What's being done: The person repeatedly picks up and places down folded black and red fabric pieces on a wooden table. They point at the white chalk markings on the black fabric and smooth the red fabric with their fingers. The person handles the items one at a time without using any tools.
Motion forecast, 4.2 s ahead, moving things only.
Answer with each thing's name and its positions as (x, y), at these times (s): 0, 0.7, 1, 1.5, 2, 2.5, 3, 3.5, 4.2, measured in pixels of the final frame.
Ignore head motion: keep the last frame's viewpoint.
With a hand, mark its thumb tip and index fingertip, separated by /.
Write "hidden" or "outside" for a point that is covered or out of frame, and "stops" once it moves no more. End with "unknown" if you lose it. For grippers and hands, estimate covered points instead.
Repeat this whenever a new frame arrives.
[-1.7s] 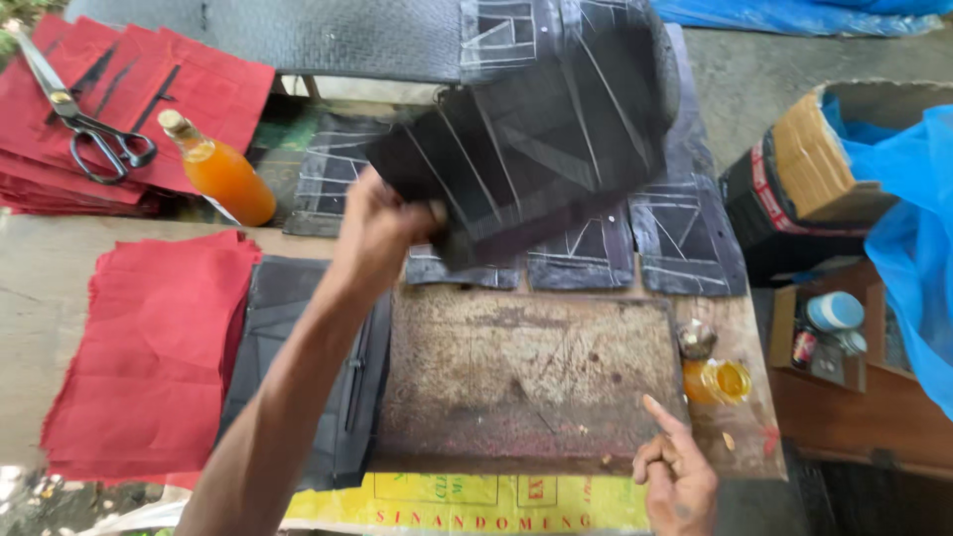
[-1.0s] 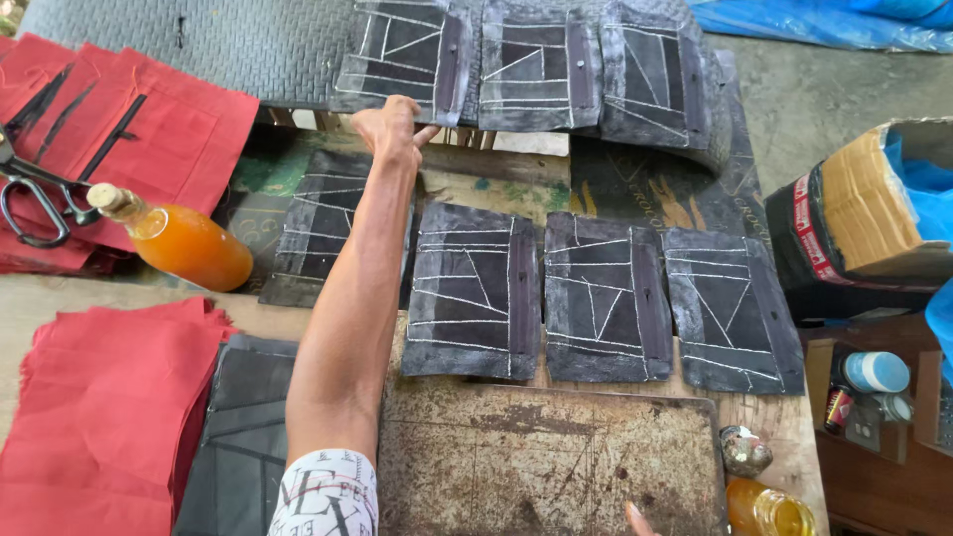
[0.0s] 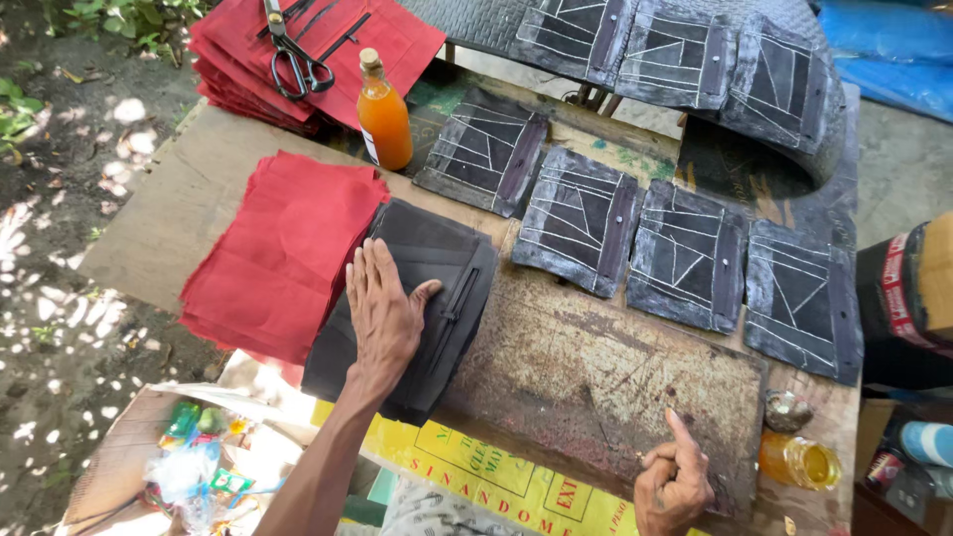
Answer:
black fabric panel with white lines: (411, 308) (405, 316) (596, 438) (617, 431) (661, 377) (659, 393) (688, 403) (685, 395) (682, 392)
left hand: (435, 282)/(376, 239) (433, 284)/(387, 240) (547, 411)/(553, 391) (546, 414)/(554, 394) (644, 398)/(647, 383) (649, 405)/(656, 382) (670, 423)/(683, 391) (677, 416)/(688, 386) (676, 415)/(687, 386)
right hand: (675, 458)/(672, 413) (672, 459)/(676, 416) (701, 460)/(712, 414) (668, 471)/(718, 423) (851, 526)/(850, 473) (848, 513)/(824, 467) outside outside/(739, 504) outside/(729, 491)

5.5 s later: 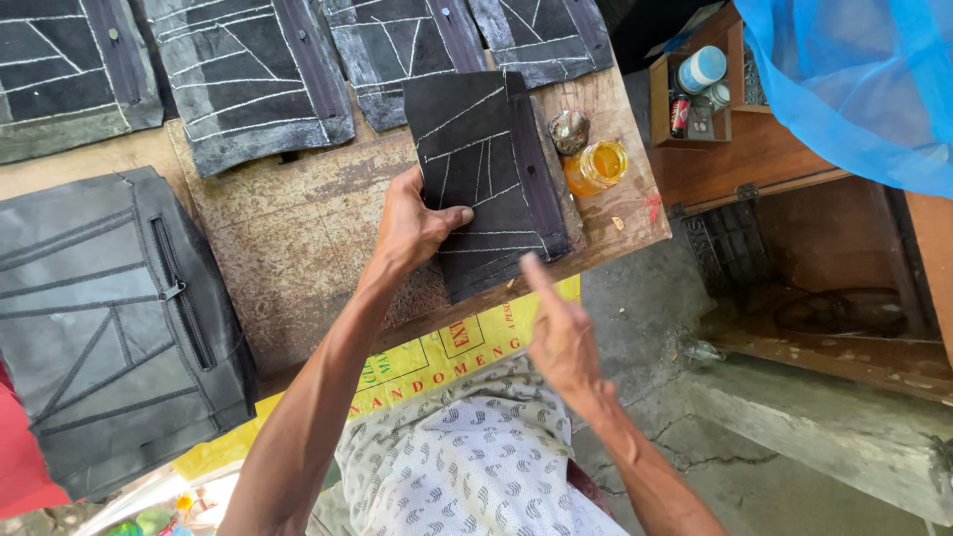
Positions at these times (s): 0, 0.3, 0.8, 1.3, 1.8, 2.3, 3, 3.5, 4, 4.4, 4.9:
black fabric panel with white lines: (484, 182) (485, 180) (483, 185) (480, 179) (434, 194) (460, 216) (469, 220) stops
left hand: (470, 212)/(465, 178) (471, 211)/(466, 175) (472, 210)/(465, 177) (468, 195)/(460, 166) (387, 196)/(330, 144) (422, 270)/(404, 211) (418, 270)/(405, 218) (396, 259)/(386, 216) stops
right hand: (542, 316)/(530, 255) (511, 328)/(485, 267) (509, 335)/(473, 276) (504, 346)/(453, 293) (634, 205)/(600, 168) (644, 201)/(621, 165) (561, 322)/(569, 243) (523, 337)/(521, 264) (548, 317)/(548, 246) (500, 321)/(484, 266) (453, 356)/(405, 312)

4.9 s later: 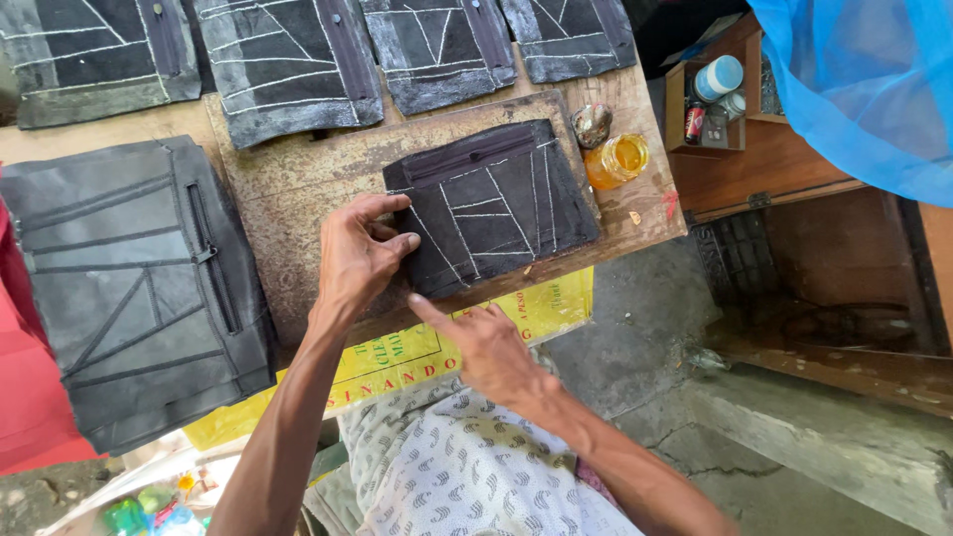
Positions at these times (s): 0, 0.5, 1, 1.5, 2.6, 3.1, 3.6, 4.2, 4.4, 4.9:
black fabric panel with white lines: (488, 207) (484, 209) (485, 209) (485, 205) (487, 206) (492, 209) (483, 200) (481, 178) (484, 170) (486, 171)
left hand: (416, 239)/(407, 199) (413, 241)/(404, 201) (412, 244)/(403, 204) (412, 239)/(404, 198) (474, 203)/(469, 137) (467, 194)/(466, 147) (459, 190)/(526, 143) (470, 228)/(447, 163) (467, 232)/(447, 159) (459, 230)/(450, 164)
right hand: (467, 339)/(424, 291) (569, 296)/(563, 230) (578, 300)/(568, 227) (477, 331)/(441, 271) (604, 302)/(600, 233) (650, 221)/(627, 201) (657, 192)/(629, 160) (666, 230)/(650, 202) (581, 306)/(572, 242) (519, 333)/(505, 265)

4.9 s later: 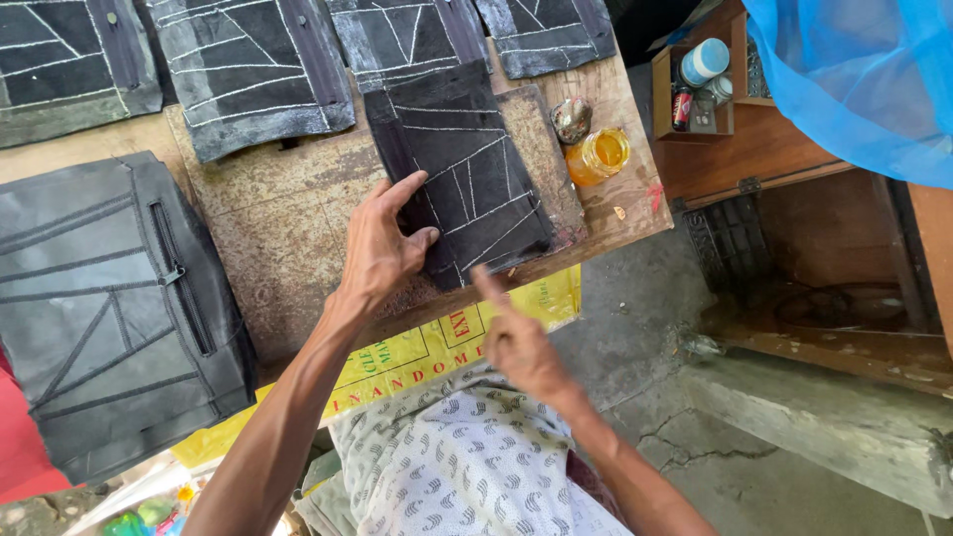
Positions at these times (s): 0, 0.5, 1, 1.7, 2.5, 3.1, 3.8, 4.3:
black fabric panel with white lines: (459, 176) (454, 177) (456, 177) (452, 181) (446, 182) (444, 182) (458, 205) (469, 203)
left hand: (434, 236)/(421, 170) (431, 238)/(418, 173) (431, 238)/(419, 173) (429, 240)/(416, 175) (404, 131)/(342, 88) (381, 161)/(406, 114) (404, 243)/(378, 209) (420, 251)/(383, 212)
right hand: (503, 338)/(484, 270) (531, 313)/(515, 240) (488, 324)/(438, 277) (564, 304)/(543, 234) (491, 334)/(434, 285) (631, 194)/(599, 159) (680, 183)/(660, 160) (568, 318)/(570, 237)

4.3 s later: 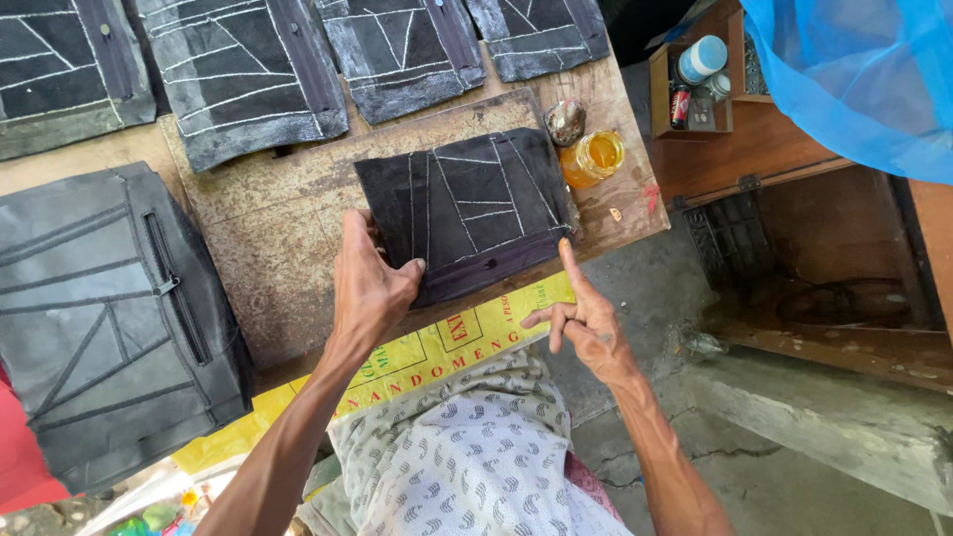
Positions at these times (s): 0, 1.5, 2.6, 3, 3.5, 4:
right hand: (568, 326)/(569, 245) (476, 353)/(429, 300) (532, 350)/(517, 285) (482, 363)/(448, 304) (567, 322)/(545, 259) (572, 307)/(555, 253)

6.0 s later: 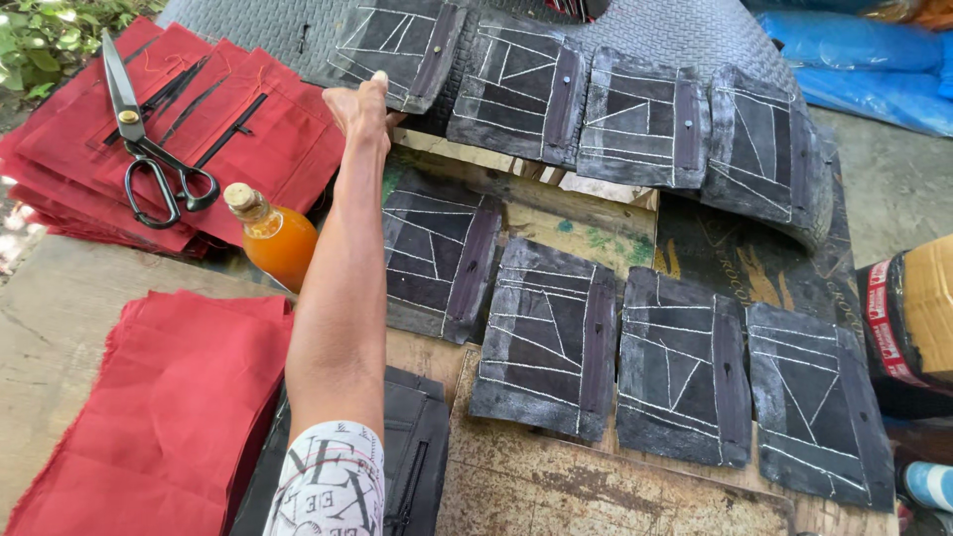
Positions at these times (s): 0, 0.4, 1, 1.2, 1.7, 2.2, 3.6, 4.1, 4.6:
black fabric panel with white lines: (393, 49) (366, 118) (366, 118) (366, 118) hidden hidden hidden hidden hidden
red fabric piece: (156, 417) (156, 417) (144, 489) (160, 470) (138, 503) outside outside outside outside
left hand: (382, 71)/(369, 79) (462, 90)/(440, 57) (202, 464)/(180, 455) (182, 455)/(170, 465) (86, 483)/(96, 497) outside outside outside outside

